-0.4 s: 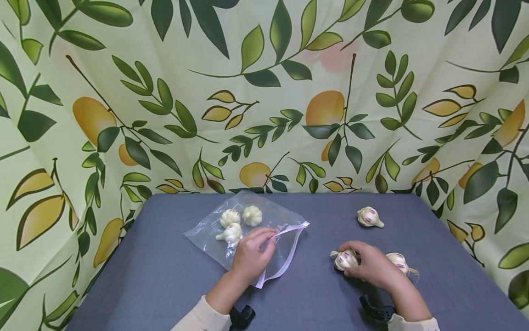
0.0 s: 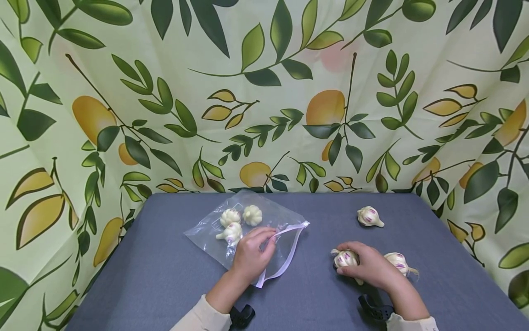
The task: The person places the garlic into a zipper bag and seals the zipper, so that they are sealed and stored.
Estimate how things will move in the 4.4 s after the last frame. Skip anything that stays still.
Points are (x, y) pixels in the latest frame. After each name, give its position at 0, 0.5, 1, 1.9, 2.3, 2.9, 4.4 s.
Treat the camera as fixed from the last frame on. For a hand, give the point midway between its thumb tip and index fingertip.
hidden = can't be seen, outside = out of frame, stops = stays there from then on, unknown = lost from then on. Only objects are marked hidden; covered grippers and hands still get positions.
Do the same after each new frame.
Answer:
white garlic bulb: (346, 262) (348, 265) (344, 268) (341, 264) (340, 264) (339, 264) (317, 256)
right hand: (340, 263) (341, 259) (343, 260) (349, 271) (341, 265) (340, 265) (319, 258)

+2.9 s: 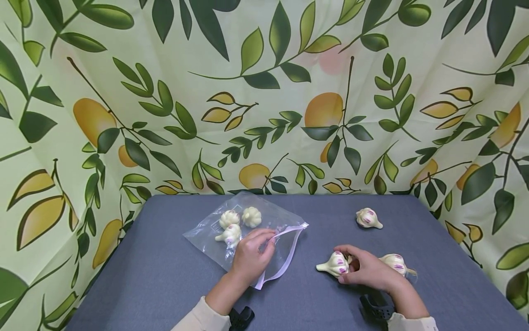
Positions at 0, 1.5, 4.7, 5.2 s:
white garlic bulb: (337, 265) (316, 257) hidden (235, 235)
right hand: (339, 266) (318, 259) unknown

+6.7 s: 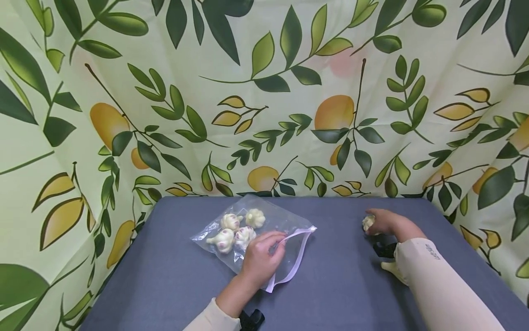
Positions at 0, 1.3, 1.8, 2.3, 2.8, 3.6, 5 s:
white garlic bulb: (369, 223) (339, 249) (339, 249) (338, 244) (339, 244) (335, 243) (332, 245)
right hand: (372, 223) (337, 252) (335, 252) (335, 245) stops

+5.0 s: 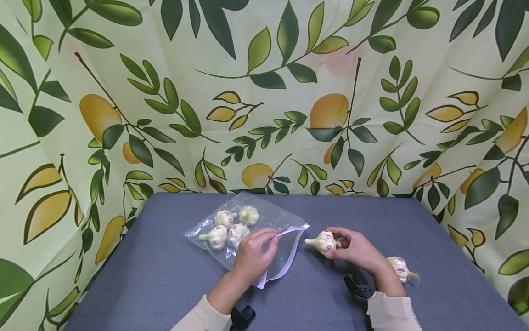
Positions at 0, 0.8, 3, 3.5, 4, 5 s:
white garlic bulb: (325, 243) (306, 256) hidden (248, 227) stops
right hand: (330, 245) (310, 258) unknown

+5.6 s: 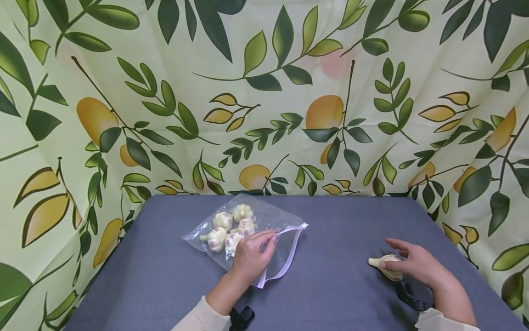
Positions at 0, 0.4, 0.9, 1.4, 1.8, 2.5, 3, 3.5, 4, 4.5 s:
white garlic bulb: (390, 267) (389, 264) (382, 256) (377, 257) (374, 256) (373, 255) (374, 252) (369, 245) (360, 243) (347, 242)
right hand: (388, 252) (389, 259) (383, 256) (383, 256) (383, 256) (380, 257) (378, 254) (372, 247) (363, 243) (350, 243)

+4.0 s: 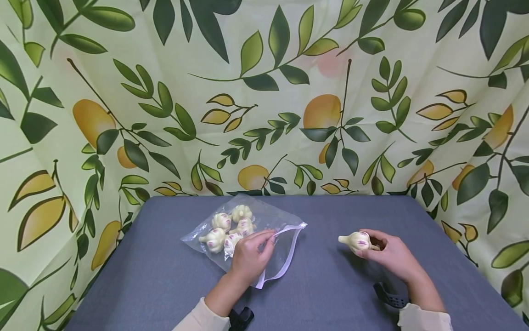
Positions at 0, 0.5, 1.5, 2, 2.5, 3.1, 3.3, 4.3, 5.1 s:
white garlic bulb: (359, 243) (345, 241) (289, 250) (273, 233) (261, 227) (260, 222) stops
left hand: (278, 238) (278, 238) (280, 239) (279, 240) (281, 242) (280, 242) (279, 241) (282, 248) (289, 274)
right hand: (362, 242) (349, 243) (290, 254) (276, 236) (271, 230) (273, 229) (272, 236) (301, 242) (301, 233)

